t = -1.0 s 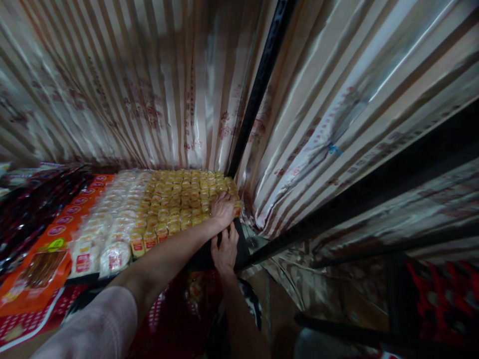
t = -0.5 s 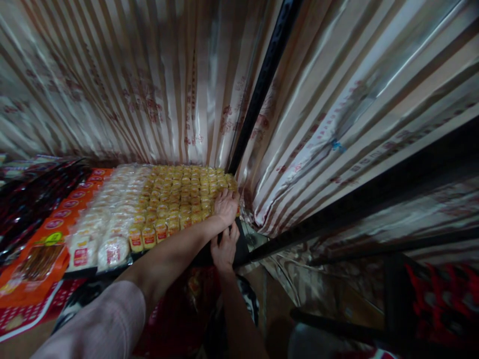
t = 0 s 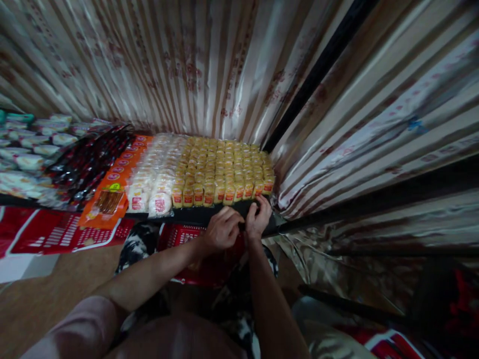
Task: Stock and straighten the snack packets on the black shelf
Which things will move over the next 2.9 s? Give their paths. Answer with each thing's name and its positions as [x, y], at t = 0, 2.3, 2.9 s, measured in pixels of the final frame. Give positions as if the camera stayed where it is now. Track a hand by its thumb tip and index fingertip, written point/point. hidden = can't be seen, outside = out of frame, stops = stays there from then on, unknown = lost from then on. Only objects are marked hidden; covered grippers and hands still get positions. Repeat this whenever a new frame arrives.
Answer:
yellow snack packet with red label: hidden [202, 239] [224, 231]
left hand: [237, 225]/[244, 224] [199, 241]/[201, 241] [219, 232]/[220, 226]
right hand: [256, 204]/[255, 197] [203, 251]/[202, 248] [225, 242]/[227, 234]

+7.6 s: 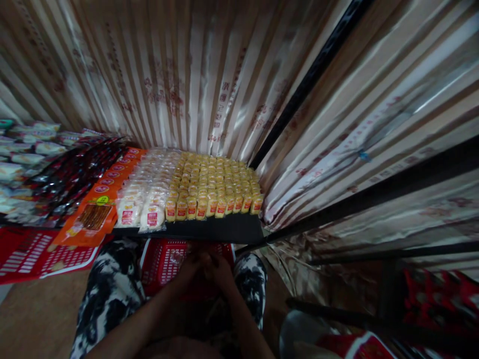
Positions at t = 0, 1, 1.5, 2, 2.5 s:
yellow snack packet with red label: [205, 261] [248, 219] [253, 209] stops
left hand: [210, 256]/[209, 255] [245, 219]/[245, 212] [247, 216]/[248, 205] [248, 220]/[253, 215] [251, 223]/[257, 217]
right hand: [207, 258]/[204, 254] [245, 229]/[253, 219] [250, 218]/[254, 215] [250, 220]/[250, 215] [248, 220]/[249, 214]

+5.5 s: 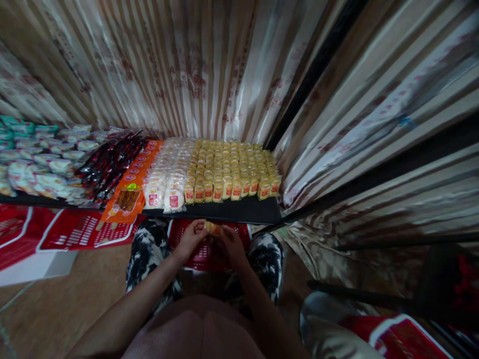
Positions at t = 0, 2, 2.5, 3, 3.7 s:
yellow snack packet with red label: [212, 228] [267, 192] stops
left hand: [211, 229]/[206, 223] [274, 204]/[277, 197] [263, 209]/[268, 202] [261, 207]/[267, 198] [264, 207]/[268, 196]
right hand: [222, 230]/[220, 226] [267, 204]/[270, 194] [269, 203]/[276, 193] stops

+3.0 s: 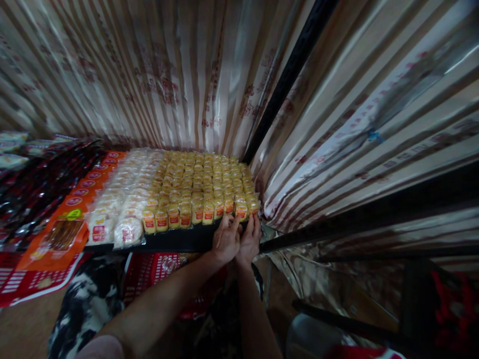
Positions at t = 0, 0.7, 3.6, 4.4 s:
yellow snack packet with red label: hidden hidden [194, 262] [229, 215]
right hand: [243, 226]/[251, 214] [245, 229]/[251, 215] [187, 272]/[191, 260] [227, 244]/[230, 228]

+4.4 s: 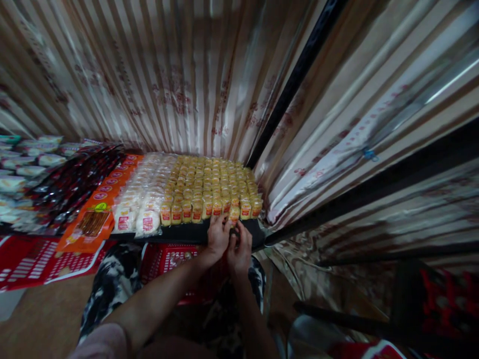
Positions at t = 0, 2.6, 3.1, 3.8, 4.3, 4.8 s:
yellow snack packet with red label: hidden hidden hidden [196, 253] [220, 228] [229, 212]

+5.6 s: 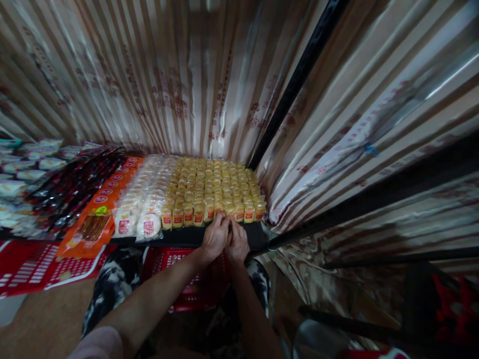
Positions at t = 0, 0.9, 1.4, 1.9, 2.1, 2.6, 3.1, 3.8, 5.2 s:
yellow snack packet with red label: hidden hidden [197, 264] [193, 269] [185, 271] [179, 269] [188, 273] [214, 232] [261, 215]
left hand: [227, 227]/[231, 218] [194, 279]/[202, 279] [181, 283]/[188, 284] [178, 277]/[182, 278] [174, 268]/[179, 273] [169, 273]/[170, 272] [180, 282]/[181, 269] [206, 244]/[209, 235] [259, 222]/[259, 217]
right hand: [232, 233]/[231, 217] [204, 268]/[203, 264] [211, 290]/[211, 288] [195, 278]/[195, 261] [186, 282]/[182, 259] [182, 276]/[194, 254] [186, 275]/[190, 262] [207, 246]/[212, 238] unknown

